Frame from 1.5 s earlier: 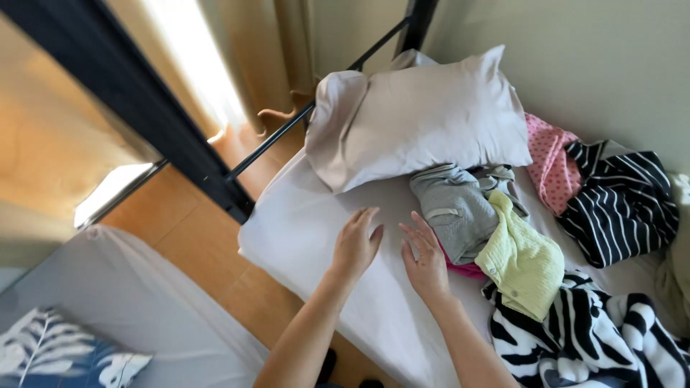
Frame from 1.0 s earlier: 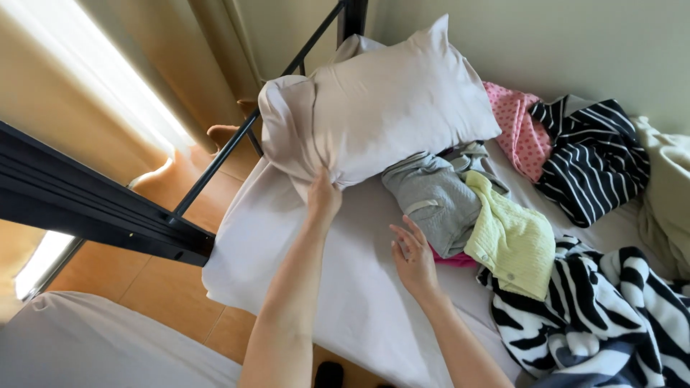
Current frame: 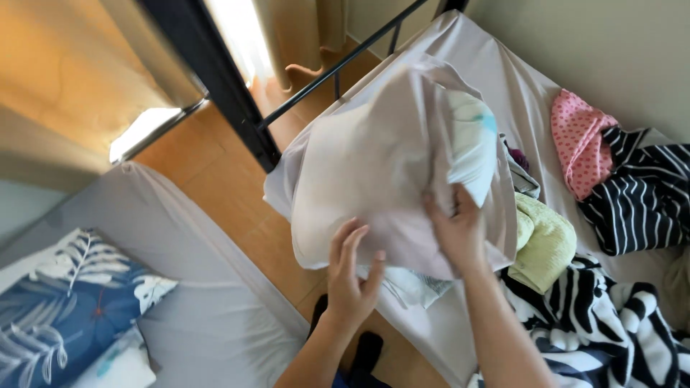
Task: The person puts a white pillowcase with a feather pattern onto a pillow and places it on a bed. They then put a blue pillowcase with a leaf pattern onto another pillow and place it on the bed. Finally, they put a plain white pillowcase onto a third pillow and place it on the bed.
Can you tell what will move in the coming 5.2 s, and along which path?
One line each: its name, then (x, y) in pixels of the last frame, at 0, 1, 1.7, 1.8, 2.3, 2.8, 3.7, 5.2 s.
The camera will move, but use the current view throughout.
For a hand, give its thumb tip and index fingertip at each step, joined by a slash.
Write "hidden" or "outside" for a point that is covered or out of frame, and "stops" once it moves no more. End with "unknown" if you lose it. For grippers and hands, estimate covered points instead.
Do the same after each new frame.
pale pink pillowcase: (383, 178) (324, 245) outside outside outside outside outside outside
white feather-print pillow: (470, 145) (407, 257) (479, 362) outside outside outside outside outside
left hand: (374, 249)/(359, 224) (339, 256)/(336, 245) (379, 272)/(396, 267) (393, 314)/(409, 308) outside outside outside unknown
right hand: (426, 198)/(439, 185) (418, 239)/(478, 209) outside/(509, 382) outside outside outside (470, 380)/(466, 369) outside

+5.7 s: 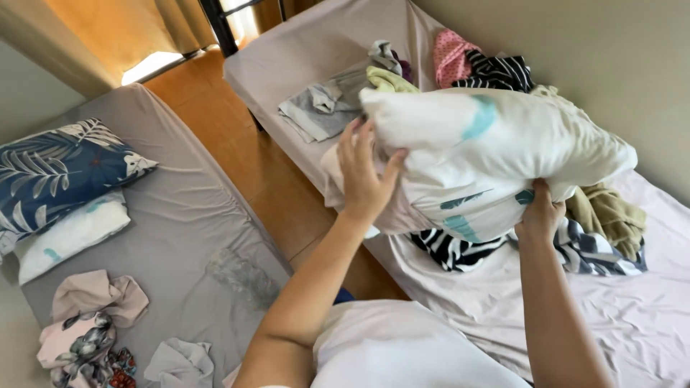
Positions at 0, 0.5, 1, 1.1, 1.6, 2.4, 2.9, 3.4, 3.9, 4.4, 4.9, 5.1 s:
pale pink pillowcase: (372, 199) (389, 160) (418, 139) (422, 148) (418, 146) (429, 163) (427, 161) (448, 154) (479, 178) (466, 233) (470, 228) (454, 203)
white feather-print pillow: (485, 156) (566, 175) (508, 252) (522, 248) (529, 221) (524, 207) (569, 204) (560, 208) (598, 190) stops
left hand: (406, 152)/(372, 119) (434, 162)/(428, 161) (450, 164)/(459, 168) (443, 153)/(451, 158) (463, 162)/(462, 159) (439, 104)/(434, 109) (445, 109)/(436, 102) (465, 128)/(454, 100) (507, 149)/(505, 125) (446, 216)/(445, 213) (466, 216)/(468, 205) (465, 153)/(462, 148)
right hand: (539, 175)/(542, 168) (499, 224)/(536, 191) (551, 247)/(557, 243) (569, 251)/(577, 249) (443, 198)/(467, 181) (543, 241)/(556, 239) (620, 231)/(631, 240) (534, 214)/(563, 201) (488, 205)/(483, 199) (539, 184)/(536, 176) (554, 182)/(533, 174) (549, 221)/(535, 219)

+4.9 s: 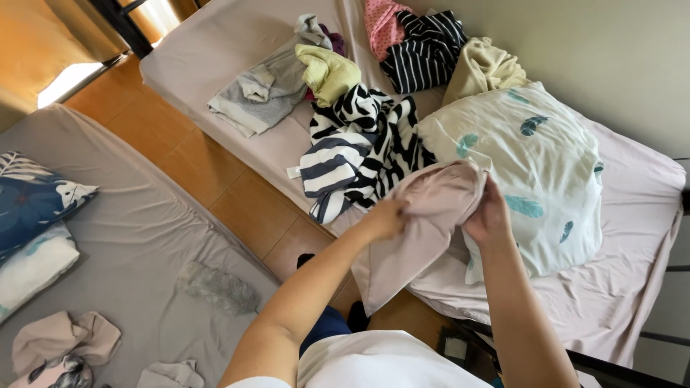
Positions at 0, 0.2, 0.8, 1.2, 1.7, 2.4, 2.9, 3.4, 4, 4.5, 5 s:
pale pink pillowcase: (423, 221) (403, 198) (350, 102) stops
white feather-print pillow: (523, 178) (523, 178) (528, 176) (463, 207) (441, 222) (405, 202) (402, 199) (396, 198) (394, 197) (277, 193) (66, 201)
left hand: (408, 220)/(410, 207) (395, 158)/(392, 152) (414, 225)/(417, 216) (429, 181)/(426, 165) (432, 214)/(427, 212) (392, 204)/(386, 180) (394, 200)/(396, 197) (387, 202)/(389, 195) (398, 198)/(398, 199) (302, 194)/(304, 192) (139, 210)/(142, 210)
right hand: (487, 173)/(467, 167) (495, 204)/(482, 204) (504, 206)/(498, 204) (439, 280)/(439, 288) (460, 260)/(439, 277) (447, 245)/(434, 245) (458, 228)/(427, 247) (439, 245)/(429, 247) (460, 241)/(423, 257) (384, 205)/(367, 215) (215, 160)/(214, 169)

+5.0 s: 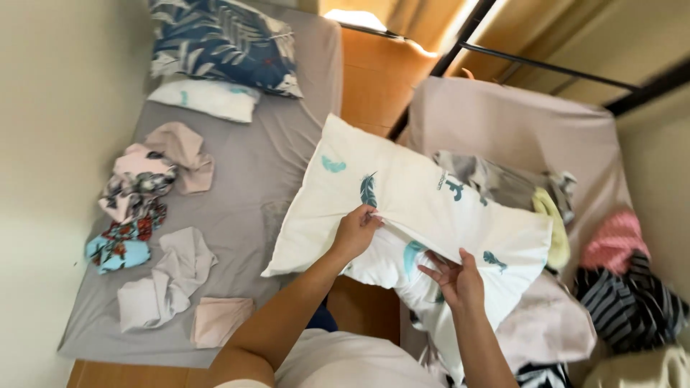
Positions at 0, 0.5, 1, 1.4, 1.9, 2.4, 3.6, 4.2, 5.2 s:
white feather-print pillow: (410, 221) (338, 100) (318, 22) outside outside outside outside outside outside
left hand: (379, 218)/(379, 217) (326, 131)/(326, 133) (317, 61)/(312, 64) (309, 21)/(307, 23) outside outside outside outside outside
right hand: (463, 252)/(445, 247) (411, 137)/(399, 142) (384, 64)/(374, 76) (371, 24)/(364, 38) outside outside outside outside outside

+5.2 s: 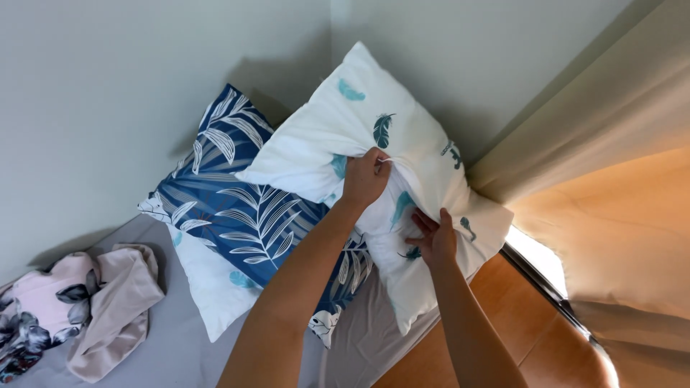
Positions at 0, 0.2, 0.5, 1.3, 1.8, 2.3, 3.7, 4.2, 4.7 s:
white feather-print pillow: (383, 178) (378, 181) (396, 191) (373, 194) stops
pillow in blue leaf-print pillowcase: (259, 216) (259, 216) (270, 206) (269, 194) (261, 193) (205, 282) hidden hidden hidden
left hand: (388, 163)/(386, 162) (368, 187)/(370, 179) (301, 240)/(273, 233) (289, 232)/(278, 232) (276, 242)/(279, 245) (246, 313)/(251, 320) outside unknown
right hand: (445, 211)/(431, 209) (433, 209)/(421, 210) (396, 222)/(385, 224) (328, 277)/(328, 275) (317, 267)/(312, 278) (284, 314)/(271, 330) outside outside outside

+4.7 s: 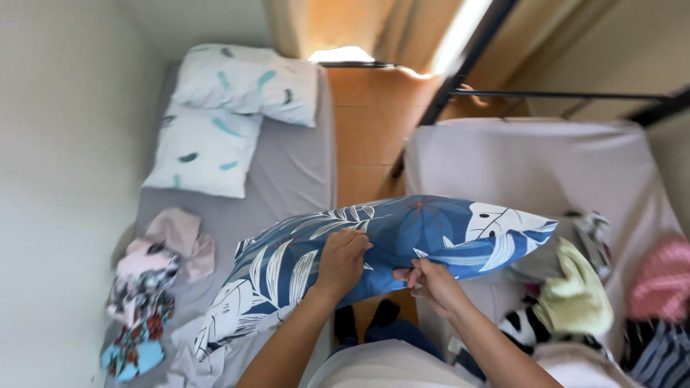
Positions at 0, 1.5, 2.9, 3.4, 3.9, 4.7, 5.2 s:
pillow in blue leaf-print pillowcase: (372, 250) outside outside outside outside outside outside
left hand: (369, 246)/(368, 245) outside outside outside outside outside outside
right hand: (419, 259)/(416, 281) outside outside outside outside outside outside

